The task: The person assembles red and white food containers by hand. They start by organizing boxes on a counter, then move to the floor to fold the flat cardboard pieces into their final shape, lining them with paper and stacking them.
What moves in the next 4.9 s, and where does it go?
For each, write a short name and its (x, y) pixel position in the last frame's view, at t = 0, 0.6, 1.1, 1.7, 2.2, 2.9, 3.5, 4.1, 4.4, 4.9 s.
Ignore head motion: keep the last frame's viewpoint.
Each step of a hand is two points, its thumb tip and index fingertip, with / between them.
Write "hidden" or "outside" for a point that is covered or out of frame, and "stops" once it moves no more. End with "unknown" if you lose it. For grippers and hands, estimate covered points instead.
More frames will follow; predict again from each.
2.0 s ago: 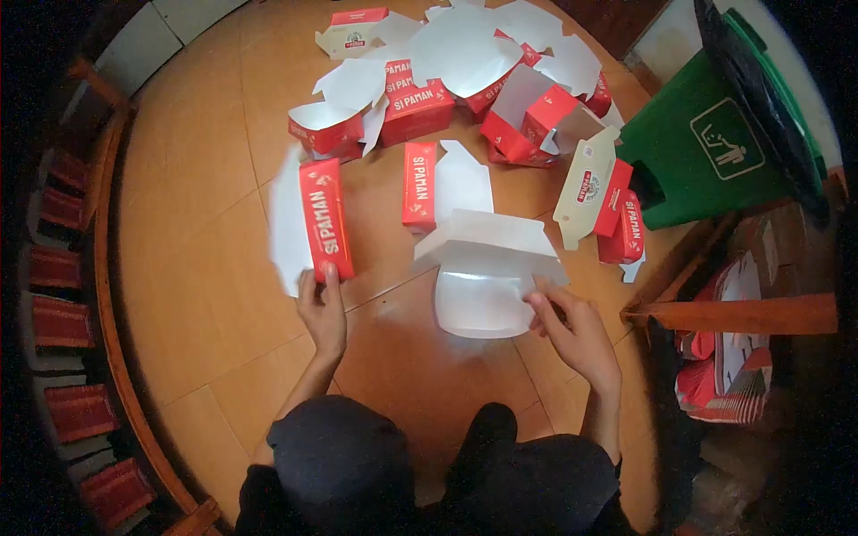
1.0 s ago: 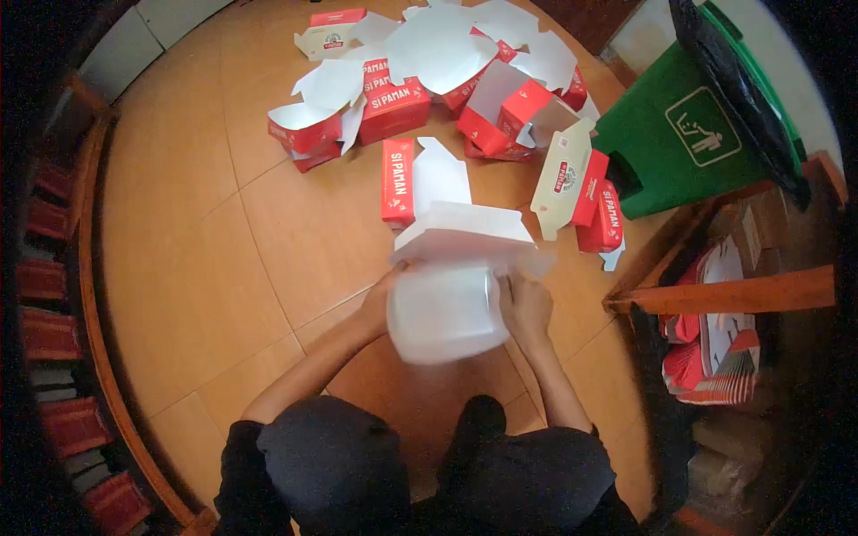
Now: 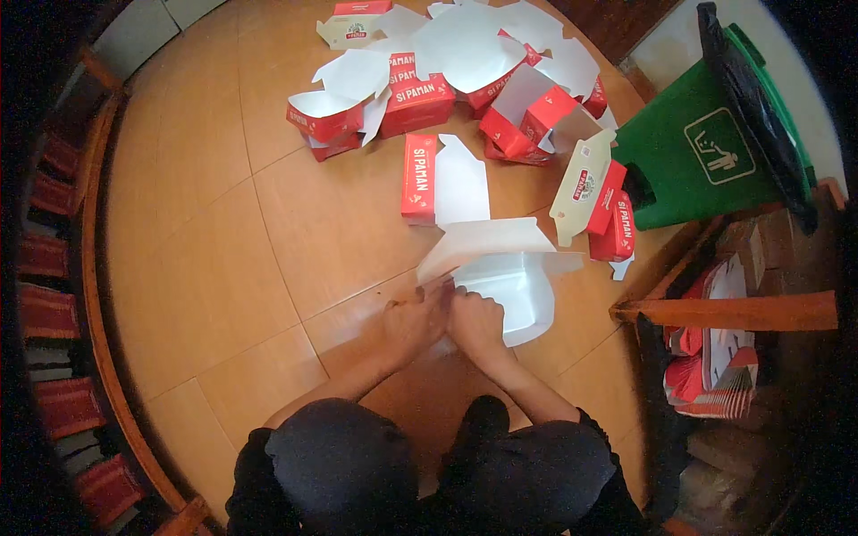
stack of open red and white food boxes: (483, 275) (486, 275) (490, 280) (487, 279) (529, 279) (530, 282) (517, 270) (508, 275) (512, 279) (516, 283)
red and white food box: (501, 288) (499, 286) (491, 287) (486, 287) (533, 280) (530, 287) (516, 283) hidden hidden hidden
red and white food box: (442, 180) (442, 180) (442, 180) (442, 180) (446, 183) (404, 271) (585, 319) (523, 299) (533, 297) (530, 295)
left hand: (440, 321)/(443, 283) (460, 324)/(447, 277) (435, 306)/(425, 276) (443, 275)/(441, 267) (426, 208)/(424, 205) (478, 334)/(481, 322) (490, 299)/(498, 270) (466, 311)/(470, 287) (463, 329)/(465, 296) (476, 337)/(474, 291)
right hand: (460, 307)/(463, 304) (452, 293)/(461, 297) (532, 274)/(555, 268) (532, 289)/(535, 292) (570, 307)/(570, 300) (474, 254)/(478, 227) (596, 324)/(599, 319) (563, 295)/(573, 291) (486, 307)/(502, 297) (475, 293)/(483, 296)

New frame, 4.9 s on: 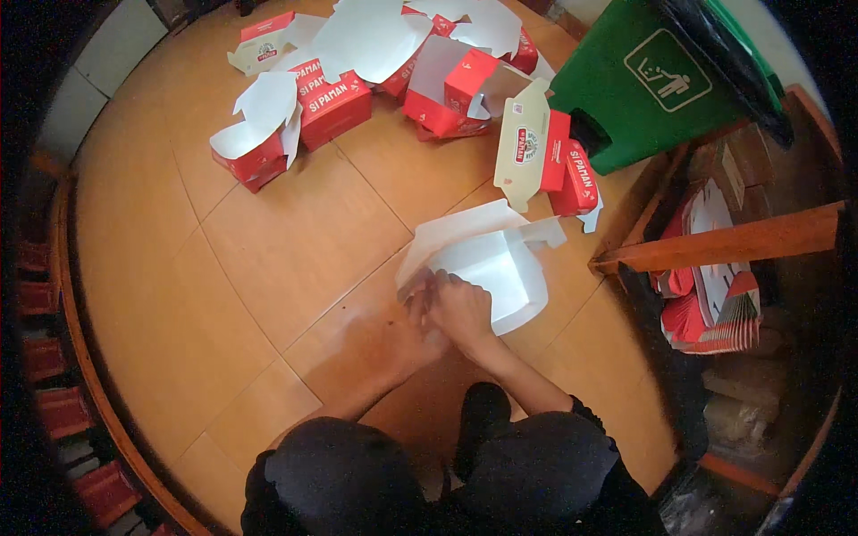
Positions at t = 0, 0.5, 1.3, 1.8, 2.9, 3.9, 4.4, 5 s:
stack of open red and white food boxes: (472, 265) (472, 275) (458, 272) (450, 260) (443, 256) (459, 262) (462, 255) (469, 251)
red and white food box: (489, 275) (472, 288) (459, 281) (450, 271) hidden hidden hidden hidden
red and white food box: (255, 130) (255, 130) (255, 130) (242, 186) (458, 265) (472, 270) (468, 259) (463, 262)
left hand: (444, 332)/(430, 285) (420, 310)/(422, 277) (293, 222)/(289, 201) (298, 253)/(295, 250) (410, 313)/(401, 274) (424, 331)/(402, 283) (432, 329)/(420, 299) (422, 321)/(414, 310)
right hand: (432, 287)/(442, 287) (524, 269)/(540, 267) (513, 264)/(511, 274) (460, 299)/(462, 284) (501, 254)/(513, 251) (410, 283)/(419, 278) (419, 270)/(421, 255) (415, 272)/(416, 261)

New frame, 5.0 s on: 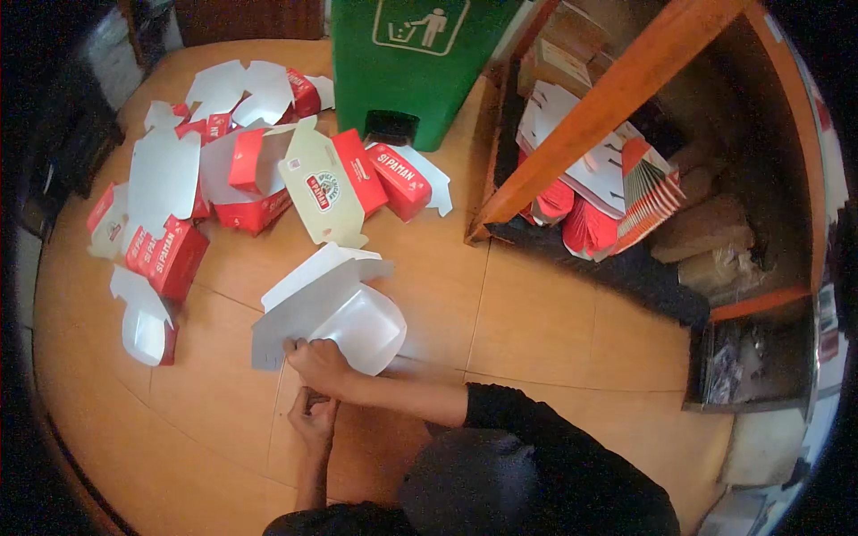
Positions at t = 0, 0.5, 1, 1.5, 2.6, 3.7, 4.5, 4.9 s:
stack of open red and white food boxes: (335, 312) (338, 314) (339, 316) (340, 320) (342, 311) (284, 346) (293, 352) (291, 355)
red and white food box: (342, 322) (346, 322) (345, 324) (346, 329) (344, 322) (290, 355) (297, 358) (297, 363)
red food box with cream lid: (331, 185) (331, 185) (331, 185) (331, 185) (331, 185) (331, 185) (371, 184) (360, 219)
left hand: (336, 395)/(324, 389) (334, 395)/(323, 397) (338, 400)/(326, 392) (345, 405)/(333, 396) (318, 341)/(311, 326) (294, 406)/(271, 388) (293, 411)/(271, 381) (295, 414)/(265, 375)
right hand: (303, 359)/(298, 350) (305, 368)/(300, 354) (295, 366)/(294, 357) (303, 365)/(303, 355) (376, 310)/(377, 306) (368, 246)/(376, 196) (406, 213)/(401, 213) (385, 249)/(403, 263)

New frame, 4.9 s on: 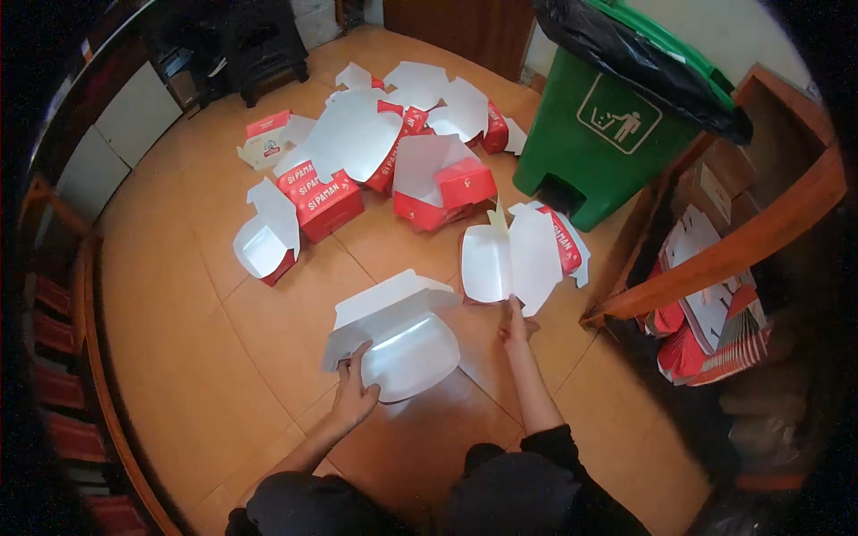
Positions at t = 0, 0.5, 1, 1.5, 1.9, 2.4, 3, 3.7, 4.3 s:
stack of open red and white food boxes: (397, 340) (387, 347) (404, 356) (405, 333) (427, 332) (426, 327) (432, 336) (447, 341) (443, 335)
red food box with cream lid: (507, 261) (534, 276) (404, 330) (422, 337) (443, 332) (435, 332) (432, 345) (447, 350) (445, 344)
left hand: (369, 388)/(364, 343) (374, 383)/(365, 342) (390, 370)/(378, 342) (401, 381)/(385, 354) (406, 381)/(389, 345) (409, 385)/(381, 345) (386, 349)/(383, 330) (402, 337)/(402, 326) (395, 330)/(393, 323)
right hand: (512, 296)/(519, 315) (557, 315)/(556, 318) (461, 318)/(468, 314) (436, 318)/(455, 302) (402, 355)/(409, 351) (390, 357)/(404, 359) (478, 327)/(486, 324) (490, 336)/(495, 332) (491, 331)/(494, 330)

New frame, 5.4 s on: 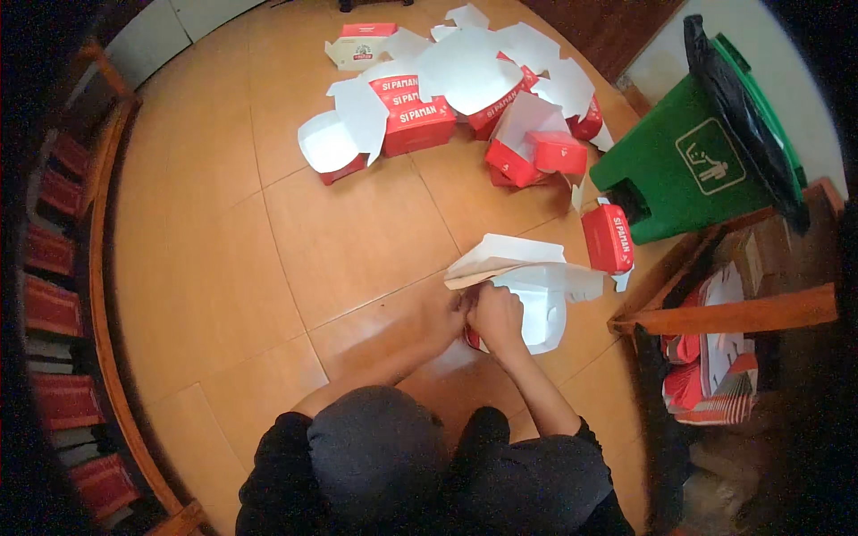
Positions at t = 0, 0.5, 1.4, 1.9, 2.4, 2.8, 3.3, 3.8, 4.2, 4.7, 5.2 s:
stack of open red and white food boxes: (512, 295) (514, 301) (514, 291) (516, 297) (518, 298) (509, 293) (485, 290) (491, 271) (506, 276) (506, 271) (482, 284)
red food box with cream lid: (530, 306) (528, 310) (516, 299) (513, 304) (516, 306) (508, 302) hidden hidden hidden hidden hidden
red and white food box: (609, 240) (609, 240) (609, 240) (609, 240) (609, 240) (629, 264) (503, 273) (515, 276) (516, 284) (515, 279) (475, 292)
left hand: (476, 296)/(479, 275) (469, 299)/(465, 285) (475, 307)/(476, 289) (470, 298)/(479, 280) (473, 302)/(483, 285) (457, 317)/(468, 281) (458, 319)/(455, 284) (463, 321)/(455, 286) (468, 322)/(455, 278) (461, 319)/(456, 274) (437, 276)/(441, 266)
right hand: (475, 298)/(485, 299) (481, 301)/(490, 305) (533, 302)/(539, 303) (554, 307)/(554, 311) (629, 274)/(612, 273) (600, 277)/(594, 273) (545, 294)/(538, 276) (510, 287)/(521, 279) (461, 298)/(470, 295) (468, 292)/(480, 287) (528, 290)/(527, 290)

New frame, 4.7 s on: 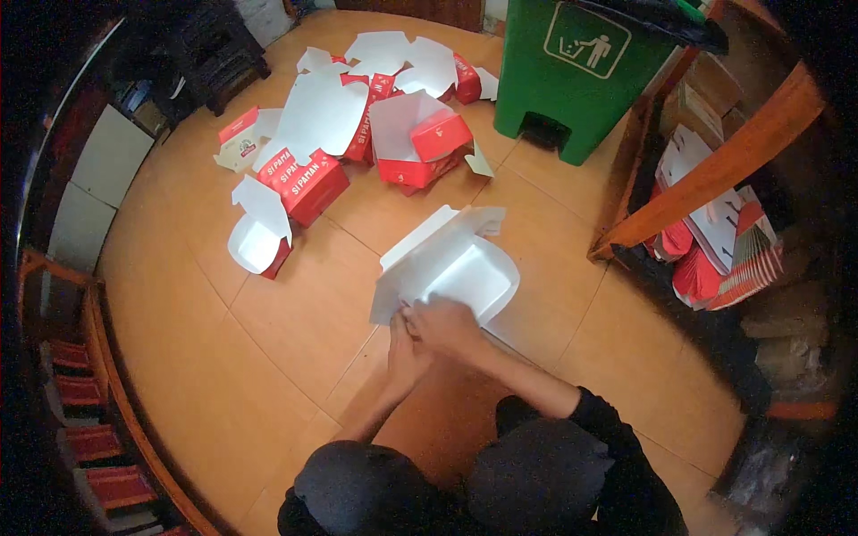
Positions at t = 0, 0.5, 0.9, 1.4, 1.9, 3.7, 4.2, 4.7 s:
stack of open red and white food boxes: (446, 272) (429, 296) (422, 300) (354, 319) (376, 283) (368, 272) (319, 274) (325, 269)
red and white food box: (459, 275) (429, 306) (426, 311) (362, 322) hidden hidden hidden hidden
red and white food box: (442, 137) (442, 137) (442, 137) (464, 133) (374, 274) (369, 278) (324, 277) (329, 275)
red and white food box: (402, 138) (402, 138) (402, 138) (402, 138) (402, 138) (402, 138) (403, 133) (325, 180)
left hand: (430, 336)/(404, 300) (383, 314)/(383, 302) (374, 335)/(373, 317) (355, 369)/(330, 343) (380, 333)/(357, 318) (340, 315)/(328, 289) (306, 325)/(298, 304) (327, 315)/(304, 302)
right hand: (418, 312)/(428, 301) (476, 278)/(479, 276) (503, 241)/(499, 246) (484, 113)/(486, 107) (351, 343)/(345, 324) (409, 240)/(416, 242) (400, 178)/(406, 157) (334, 242)/(329, 224)

